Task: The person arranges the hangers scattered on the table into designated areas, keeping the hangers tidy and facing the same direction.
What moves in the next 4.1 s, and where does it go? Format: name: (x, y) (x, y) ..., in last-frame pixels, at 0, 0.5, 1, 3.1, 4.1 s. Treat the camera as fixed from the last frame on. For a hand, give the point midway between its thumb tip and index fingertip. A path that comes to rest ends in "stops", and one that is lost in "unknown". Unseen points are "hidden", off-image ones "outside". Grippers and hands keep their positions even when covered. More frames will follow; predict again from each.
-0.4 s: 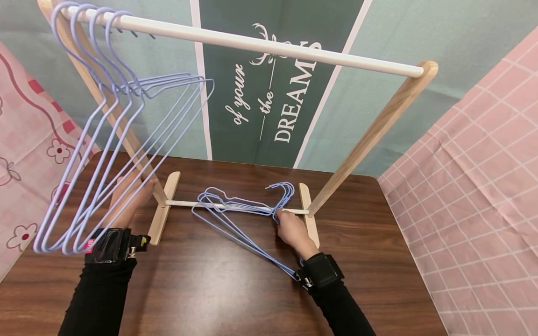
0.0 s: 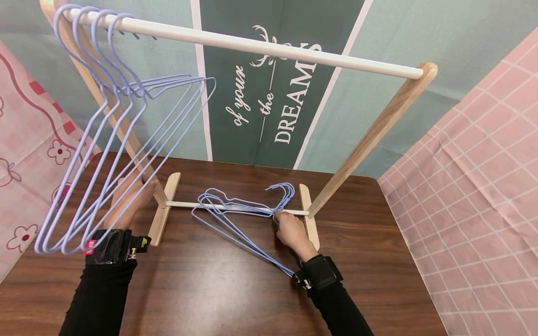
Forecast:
light blue wire hanger: (259, 232) (260, 235) (261, 238) (270, 225) (301, 194)
right hand: (286, 230) (289, 230) (293, 230) (300, 222) (326, 193)

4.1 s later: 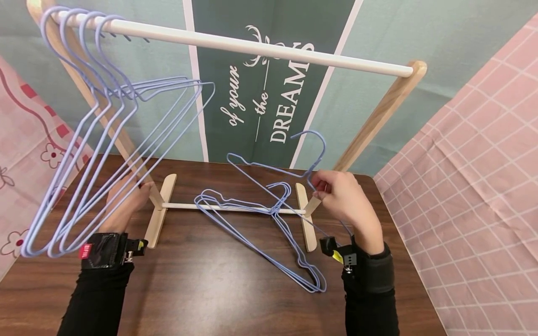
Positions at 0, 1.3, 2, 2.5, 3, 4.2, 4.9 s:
light blue wire hanger: (296, 193) (349, 143) (341, 145) (336, 150) (334, 148) (328, 144) (351, 147)
right hand: (322, 192) (377, 139) (372, 140) (365, 145) (363, 146) (355, 148) (375, 153)

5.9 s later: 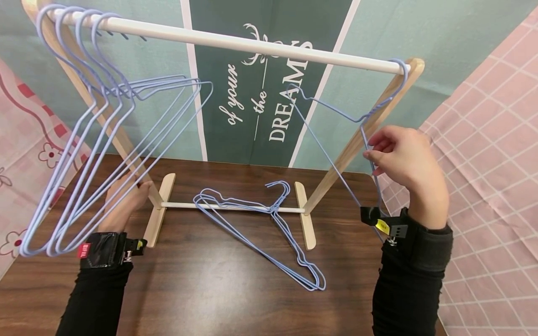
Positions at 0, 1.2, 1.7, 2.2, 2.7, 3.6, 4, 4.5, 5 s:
right hand: (376, 150) (328, 176) (325, 191) (323, 209) (300, 214) (286, 217) (285, 220) stops

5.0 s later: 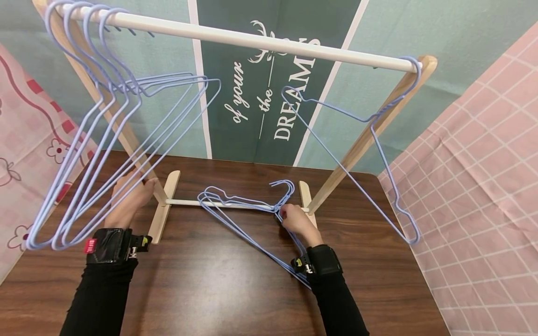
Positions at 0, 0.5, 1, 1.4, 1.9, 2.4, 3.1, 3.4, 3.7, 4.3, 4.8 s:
light blue wire hanger: (264, 232) (263, 233) (263, 233) (263, 234) (261, 236) (261, 236) (265, 220) (276, 207) (284, 199) (301, 179) (322, 157)
right hand: (289, 222) (290, 225) (291, 224) (290, 226) (289, 230) (288, 230) (292, 218) (301, 207) (310, 199) (330, 178) (352, 155)

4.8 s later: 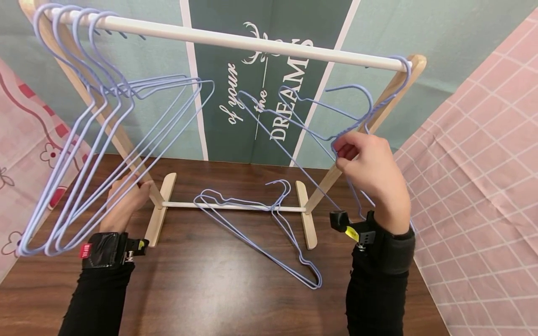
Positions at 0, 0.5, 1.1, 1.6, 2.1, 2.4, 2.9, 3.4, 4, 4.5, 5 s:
light blue wire hanger: (315, 157) (332, 136) (338, 135) (336, 142) stops
right hand: (345, 154) (363, 134) (367, 126) (366, 132) (367, 132) (367, 133) (366, 138) (369, 138) (364, 142) (341, 152) (313, 176)

